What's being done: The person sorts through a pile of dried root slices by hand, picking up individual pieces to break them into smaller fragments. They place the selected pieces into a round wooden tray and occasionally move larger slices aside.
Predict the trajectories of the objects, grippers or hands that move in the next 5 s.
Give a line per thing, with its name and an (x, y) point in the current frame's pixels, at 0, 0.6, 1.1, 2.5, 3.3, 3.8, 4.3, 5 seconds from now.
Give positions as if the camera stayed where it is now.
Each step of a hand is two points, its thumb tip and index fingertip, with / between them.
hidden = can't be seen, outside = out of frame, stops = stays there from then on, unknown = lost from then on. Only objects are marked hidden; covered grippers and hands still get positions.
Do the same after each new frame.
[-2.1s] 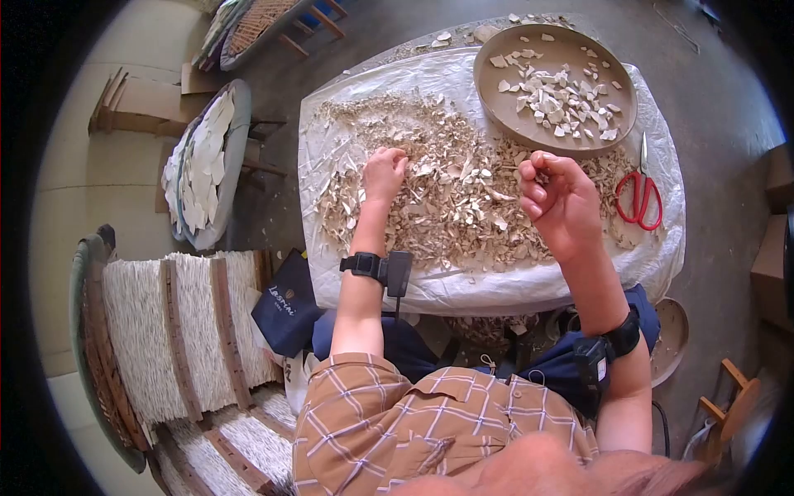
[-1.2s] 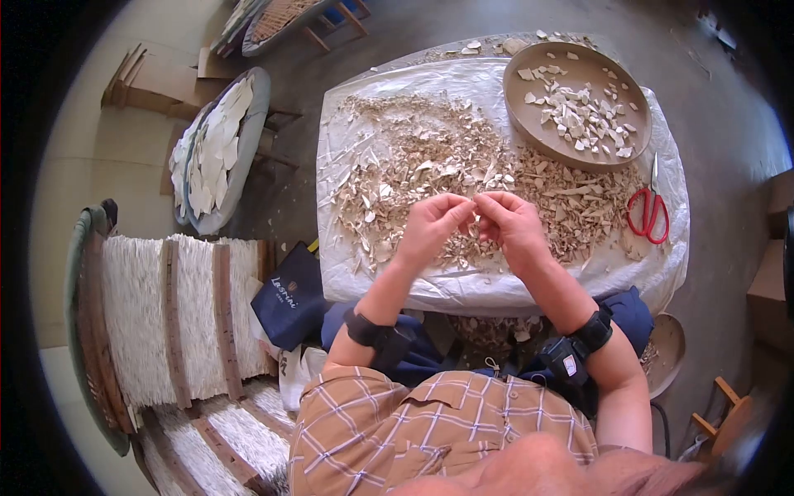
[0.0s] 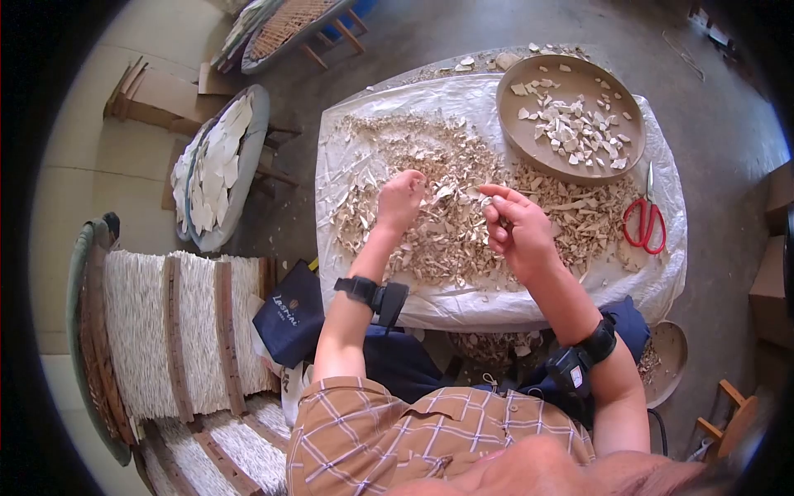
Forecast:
long root slice with brown bark: (422, 184) (420, 232) (414, 234) (425, 226) (427, 239) (435, 224) (452, 230) hidden
left hand: (423, 189)/(421, 175) (427, 239)/(425, 232) (421, 238)/(419, 230) (430, 230)/(429, 224) (438, 247)/(443, 246) (439, 226)/(445, 228) (454, 239)/(460, 237) (373, 216)/(380, 201)
right hand: (498, 198)/(484, 191) (442, 230)/(441, 227) (433, 235)/(434, 234) (446, 226)/(442, 229) (444, 239)/(445, 234) (453, 216)/(447, 222) (506, 185)/(503, 189) (466, 189)/(460, 185)

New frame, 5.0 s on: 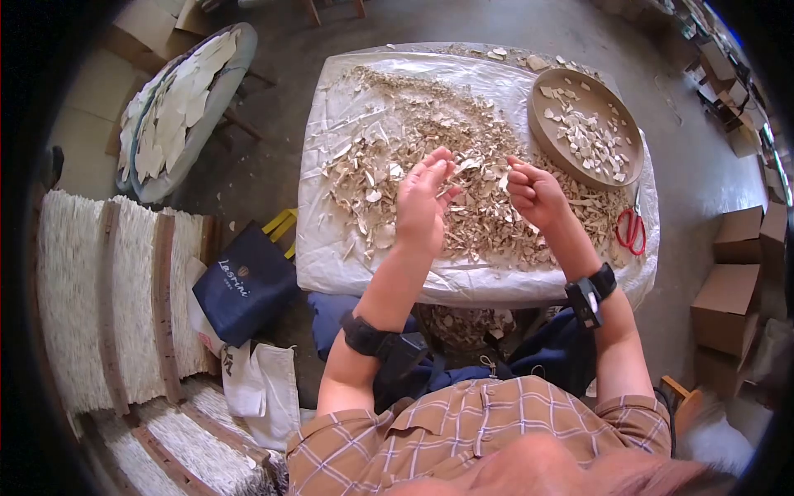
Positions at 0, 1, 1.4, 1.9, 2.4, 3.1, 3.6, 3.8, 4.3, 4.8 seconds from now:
small dark-edged root chip: hidden (484, 133) (570, 240) (677, 291) (520, 211) (524, 209) (524, 207) (522, 212) (521, 210) (511, 203)
left hand: (440, 165)/(445, 153) (416, 172)/(426, 158) (480, 217)/(489, 211) (487, 230)/(499, 221) (509, 218)/(517, 205) (517, 210)/(517, 206) (512, 210)/(514, 204) (515, 213)/(519, 210) (513, 210)/(510, 202) (504, 205)/(503, 196)
right hand: (518, 165)/(511, 160) (485, 134)/(485, 134) (577, 245)/(583, 257) (687, 294)/(669, 304) (533, 217)/(538, 230) (533, 216)/(525, 218) (535, 207)/(532, 218) (528, 212)/(527, 222) (529, 214)/(525, 221) (559, 208)/(551, 216)

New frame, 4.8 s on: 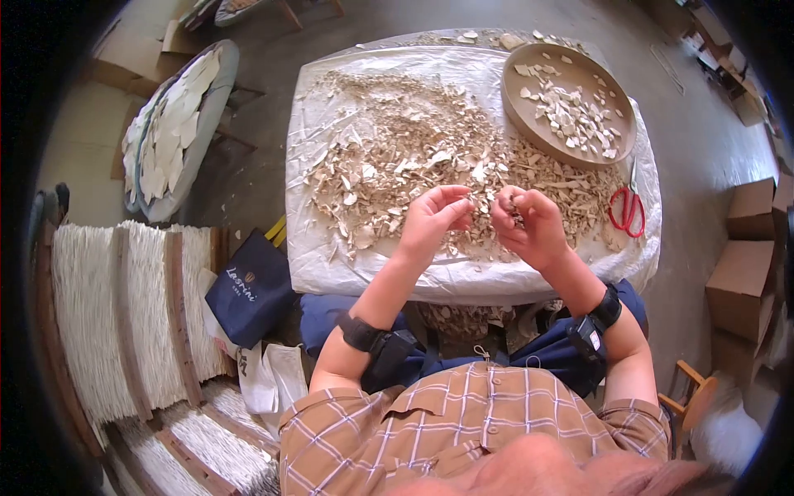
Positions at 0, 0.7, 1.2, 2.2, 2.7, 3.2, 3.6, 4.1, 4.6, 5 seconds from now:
small brownish root fragment: hidden hidden hidden hidden hidden hidden (404, 130) (460, 184) (467, 184) (472, 185)
handful of dark bark scraps: (517, 217) hidden hidden (557, 196) (543, 197) (538, 197) (522, 199) (504, 202) (487, 204) (491, 205)
left hand: (463, 200)/(465, 189) (542, 173)/(539, 167) (488, 154)/(487, 149) (394, 129)/(390, 128) (377, 130)/(378, 130) (396, 137)/(396, 135) (399, 133)/(401, 130) (451, 190)/(458, 186) (461, 186)/(462, 177) (466, 193)/(467, 182)
right hand: (518, 198)/(511, 207) (570, 196)/(565, 193) (576, 178)/(571, 177) (549, 167)/(552, 185) (533, 164)/(537, 186) (525, 170)/(526, 174) (501, 179)/(495, 177) (470, 184)/(468, 189) (479, 180)/(464, 185) (483, 181)/(474, 186)

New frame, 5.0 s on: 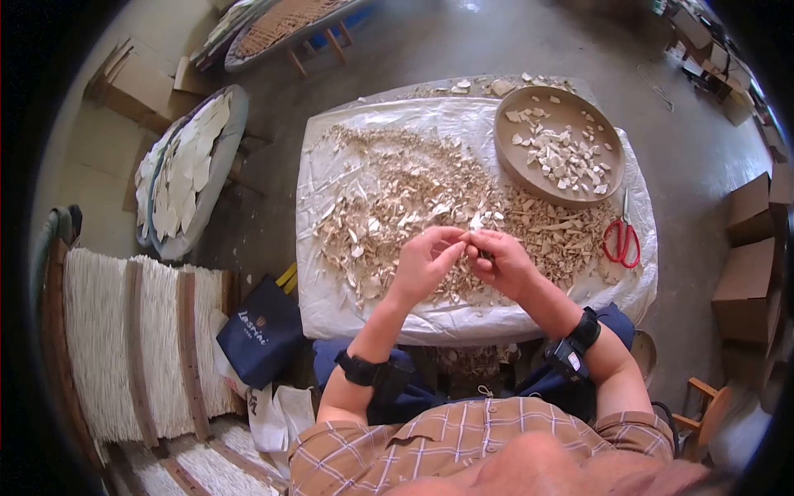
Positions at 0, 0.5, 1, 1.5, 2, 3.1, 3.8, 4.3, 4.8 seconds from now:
small brownish root fragment: (466, 237) (473, 249) (475, 254) hidden hidden hidden hidden (465, 249) (468, 249)
handful of dark bark scraps: (485, 254) (490, 262) (491, 266) (485, 273) stops
left hand: (461, 244)/(462, 234) (465, 255)/(466, 244) (470, 258)/(471, 249) (466, 259)/(467, 250) (472, 260)/(474, 253) (474, 262)/(475, 255) (474, 263)/(474, 255) (457, 247)/(459, 240) (456, 248)/(459, 241)
right hand: (476, 232)/(468, 238) (479, 245)/(464, 239) (481, 246)/(467, 242) (473, 254)/(472, 258) (475, 258)/(470, 257) (473, 260)/(472, 262) (473, 259)/(473, 263) (477, 257)/(467, 253) (478, 253)/(466, 251)

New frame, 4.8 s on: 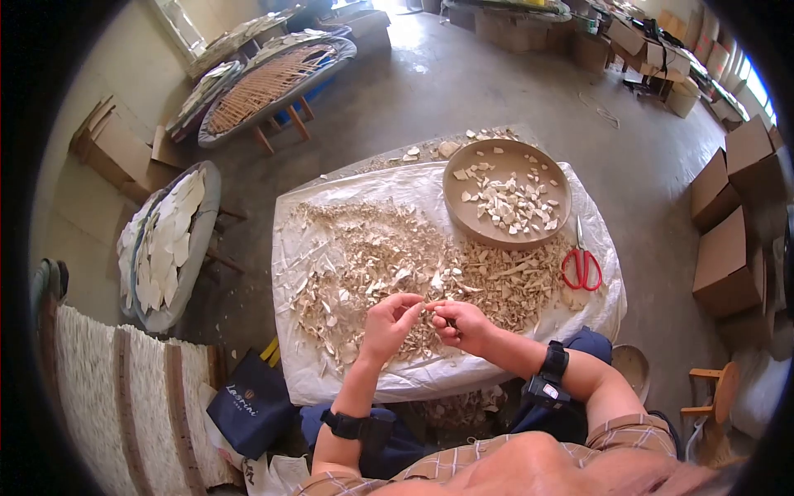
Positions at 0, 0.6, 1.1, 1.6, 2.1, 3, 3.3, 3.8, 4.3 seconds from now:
small brownish root fragment: (428, 306) (431, 308) (432, 308) (427, 323) hidden hidden hidden hidden hidden
handful of dark bark scraps: (450, 324) (451, 325) (448, 324) (446, 338) (451, 348) (459, 317) (463, 322) (461, 326) (458, 329)
left hand: (416, 306)/(419, 300) (422, 308)/(424, 301) (426, 312)/(428, 304) (417, 328)/(420, 318) (401, 322)/(403, 313) (410, 318)/(413, 311) (420, 320)/(423, 313) (427, 321)/(429, 313) (426, 331)/(430, 324)
right hand: (438, 309)/(427, 308) (439, 314)/(428, 310) (438, 308)/(426, 307) (430, 323)/(418, 315) (435, 334)/(424, 328) (445, 301)/(433, 297) (449, 305)/(438, 301) (447, 310)/(435, 305) (444, 314)/(433, 309)

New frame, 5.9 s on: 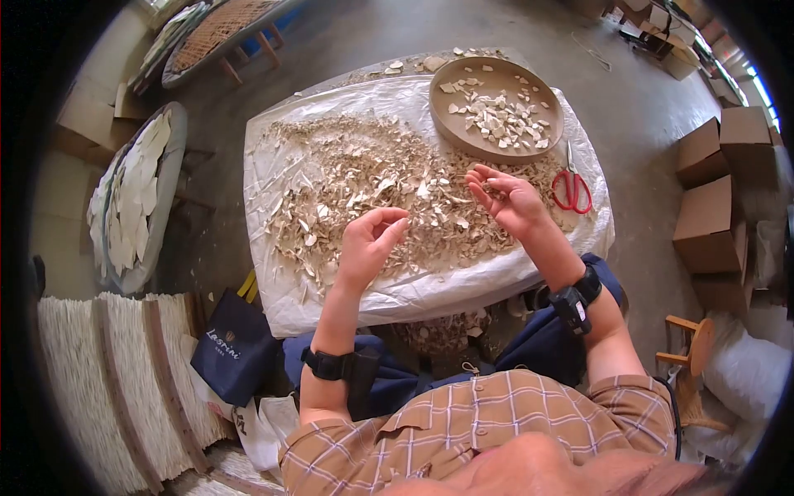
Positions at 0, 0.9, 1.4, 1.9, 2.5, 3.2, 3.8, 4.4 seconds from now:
handful of dark bark scraps: (494, 190) (487, 205) (479, 209) (473, 212) (467, 223) stops
right hand: (490, 180)/(478, 170) (475, 185)/(463, 176) (469, 184)/(456, 182) (463, 189)/(452, 185) (456, 202)/(444, 198) (448, 210)/(435, 202) (454, 203)/(442, 198) (448, 203)/(435, 197)

